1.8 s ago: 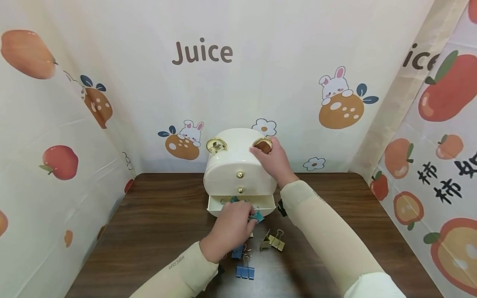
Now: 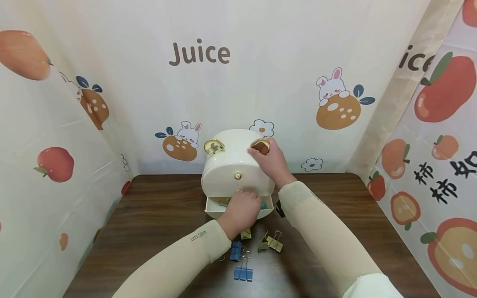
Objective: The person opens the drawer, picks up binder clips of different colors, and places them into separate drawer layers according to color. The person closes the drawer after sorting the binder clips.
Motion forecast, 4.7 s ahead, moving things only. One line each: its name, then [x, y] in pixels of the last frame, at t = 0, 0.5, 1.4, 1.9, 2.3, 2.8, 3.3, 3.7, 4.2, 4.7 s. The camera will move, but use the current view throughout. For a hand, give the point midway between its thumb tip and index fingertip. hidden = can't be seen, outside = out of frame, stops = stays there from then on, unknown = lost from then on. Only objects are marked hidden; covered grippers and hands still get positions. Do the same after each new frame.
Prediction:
teal binder clip: [264, 205] hidden hidden [242, 204] [242, 204] [242, 204] [242, 204] [242, 204] hidden hidden
left hand: [257, 207] [255, 209] [246, 209] [243, 224] [242, 222] [238, 228] [238, 224] [236, 220] [234, 215] [235, 214]

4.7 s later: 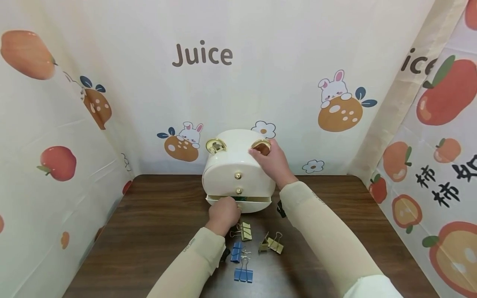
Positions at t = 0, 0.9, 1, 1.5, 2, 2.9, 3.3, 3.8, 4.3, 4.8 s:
left hand: [236, 215] [236, 214] [235, 213] [238, 208] [238, 207] [240, 195] [238, 193] [237, 195] [238, 203] [239, 210]

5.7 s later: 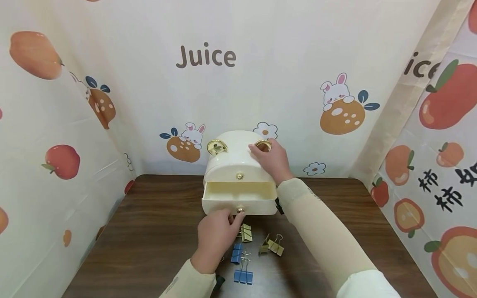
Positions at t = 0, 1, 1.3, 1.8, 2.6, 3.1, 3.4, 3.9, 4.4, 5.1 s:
blue binder clip: hidden [220, 243] [220, 243] [217, 245] [221, 243] [226, 242] [229, 239] [227, 232] [224, 211] [221, 192]
left hand: [237, 224] [228, 237] [220, 237] [221, 242] [221, 245] [227, 247] [230, 241] [228, 231] [226, 210] [224, 192]

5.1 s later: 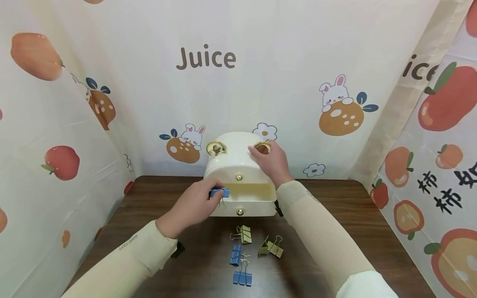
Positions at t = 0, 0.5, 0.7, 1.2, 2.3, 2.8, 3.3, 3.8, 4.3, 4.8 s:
left hand: [223, 193] [224, 189] [222, 189] [219, 189] [220, 196] [221, 194] [231, 199] [243, 218] [244, 243] [244, 261]

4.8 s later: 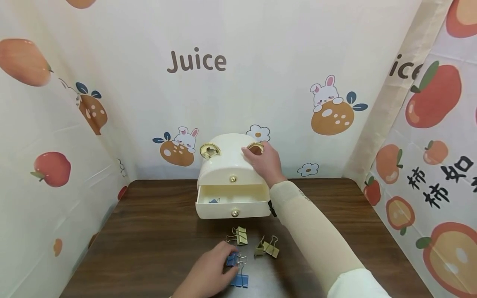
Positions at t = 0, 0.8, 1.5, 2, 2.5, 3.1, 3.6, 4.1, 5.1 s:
blue binder clip: [239, 281] [244, 283] [241, 278] [237, 275] [234, 271] [226, 264] [230, 233] [232, 204] [238, 185]
left hand: [239, 263] [248, 269] [243, 259] [236, 264] [235, 264] [227, 260] [224, 239] [227, 209] [231, 189]

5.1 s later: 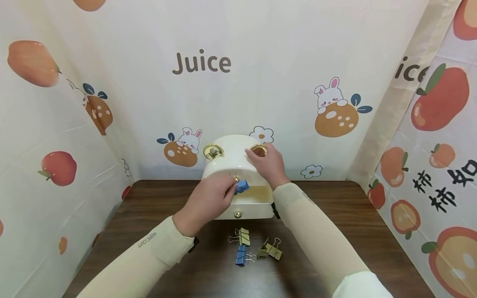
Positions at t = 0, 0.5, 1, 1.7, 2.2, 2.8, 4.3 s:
blue binder clip: [241, 186] [245, 192] [249, 198] [247, 200] [245, 201] stops
left hand: [235, 190] [240, 196] [242, 202] [240, 200] [239, 198] [239, 197] [244, 245]

